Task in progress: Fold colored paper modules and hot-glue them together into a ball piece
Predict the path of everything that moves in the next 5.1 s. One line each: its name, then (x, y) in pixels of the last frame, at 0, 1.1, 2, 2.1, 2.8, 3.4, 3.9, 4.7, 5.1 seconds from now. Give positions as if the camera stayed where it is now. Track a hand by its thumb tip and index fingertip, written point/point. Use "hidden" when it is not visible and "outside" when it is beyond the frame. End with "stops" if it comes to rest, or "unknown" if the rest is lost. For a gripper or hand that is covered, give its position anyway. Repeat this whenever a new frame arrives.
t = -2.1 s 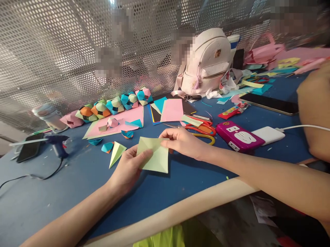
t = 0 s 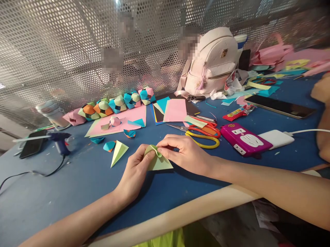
light green origami paper: (158, 160) (160, 165) (161, 166) (162, 168) (161, 170) (161, 168) (163, 169) (162, 172) (163, 172)
right hand: (159, 149)/(158, 155) (161, 151)/(162, 157) (168, 155)/(159, 162) (168, 156)/(160, 162) (169, 160)/(163, 167) (162, 158)/(163, 160) (165, 158)/(166, 165) stops

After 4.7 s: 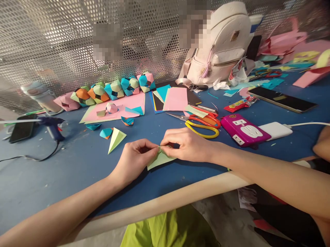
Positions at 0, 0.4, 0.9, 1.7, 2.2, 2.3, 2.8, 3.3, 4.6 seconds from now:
light green origami paper: (160, 159) (161, 159) (161, 158) (160, 162) (160, 150) (159, 147) (160, 155) (159, 148) (162, 153)
left hand: (162, 148)/(159, 154) (160, 151)/(158, 153) (159, 151)/(157, 152) (156, 151)/(159, 155) (154, 146)/(151, 148) (153, 144)/(149, 146) (156, 146)/(149, 148) (152, 145)/(145, 148) (155, 146)/(149, 150)
right hand: (164, 147)/(166, 153) (162, 147)/(164, 153) (164, 146)/(166, 153) (162, 150)/(163, 154) (164, 131)/(162, 136) (163, 130)/(161, 134) (160, 140)/(160, 145) (163, 137)/(167, 142) (156, 142)/(159, 145)

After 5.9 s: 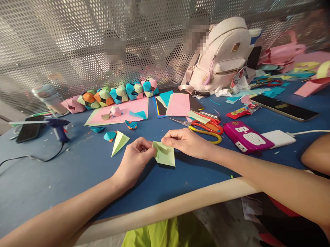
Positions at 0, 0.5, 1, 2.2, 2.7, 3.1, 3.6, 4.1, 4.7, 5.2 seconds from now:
left hand: (158, 149)/(151, 153) (158, 149)/(151, 153) (158, 148)/(151, 152) (159, 150)/(151, 153) (161, 151)/(153, 154) (159, 150)/(151, 153) (159, 150)/(151, 153) (161, 150)/(152, 154) (161, 145)/(161, 147) (162, 145)/(164, 143)
right hand: (161, 142)/(165, 148) (160, 143)/(164, 145) (159, 143)/(164, 146) (162, 146)/(164, 150) (161, 149)/(168, 153) (162, 146)/(164, 150) (162, 145)/(164, 149) stops

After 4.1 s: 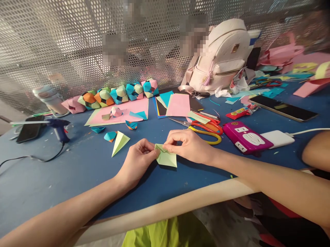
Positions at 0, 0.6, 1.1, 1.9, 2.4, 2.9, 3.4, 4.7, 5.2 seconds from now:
light green origami paper: (166, 156) (165, 153) (166, 154) (164, 155) (167, 157) (166, 154) (158, 142) (159, 154) (159, 155)
left hand: (161, 150)/(153, 154) (162, 145)/(162, 147) (162, 145)/(164, 143) (161, 145)/(162, 148) (161, 150)/(157, 155) (160, 146)/(155, 151) (155, 140)/(148, 146) (166, 151)/(162, 153) (168, 152)/(165, 157)
right hand: (164, 145)/(169, 152) (164, 141)/(168, 149) (164, 143)/(167, 150) (164, 145)/(169, 153) (164, 147)/(167, 154) (164, 145)/(164, 151) (159, 147)/(161, 136) (165, 144)/(165, 150) (166, 147)/(164, 153)

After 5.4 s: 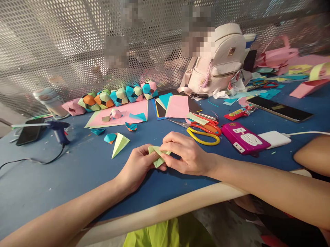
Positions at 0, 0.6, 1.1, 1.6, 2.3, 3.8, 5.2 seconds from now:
light green origami paper: (158, 155) (161, 153) (161, 151) (160, 152) (161, 153) (158, 147) (160, 154)
left hand: (167, 154)/(162, 156) (163, 150)/(165, 151) (159, 145)/(165, 146) (157, 144)/(162, 144) (158, 144)/(162, 144) (155, 142)/(155, 145) (158, 146)/(157, 152)
right hand: (162, 153)/(162, 156) (162, 145)/(164, 149) (163, 142)/(167, 147) (163, 144)/(167, 149) (163, 144)/(167, 149) (164, 143)/(164, 145) (164, 145)/(167, 153)

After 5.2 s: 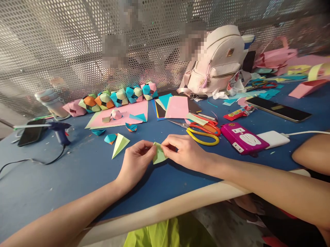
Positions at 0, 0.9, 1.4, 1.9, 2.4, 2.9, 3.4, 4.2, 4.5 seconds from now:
light green origami paper: (159, 154) (160, 157) (158, 155) (158, 153) (160, 150) (157, 149) (157, 151) (142, 141) (147, 142)
left hand: (158, 146)/(157, 152) (158, 154)/(152, 157) (154, 154)/(149, 156) (155, 153)/(153, 150) (156, 144)/(160, 143) (156, 144)/(158, 143) (157, 154)/(161, 151) (145, 137)/(143, 137) (148, 140)/(149, 135)
right hand: (164, 145)/(167, 153) (162, 152)/(164, 156) (163, 150)/(168, 158) (163, 148)/(169, 156) (166, 143)/(168, 152) (161, 149)/(168, 152) (163, 148)/(165, 155) (149, 138)/(154, 144) (153, 139)/(158, 145)

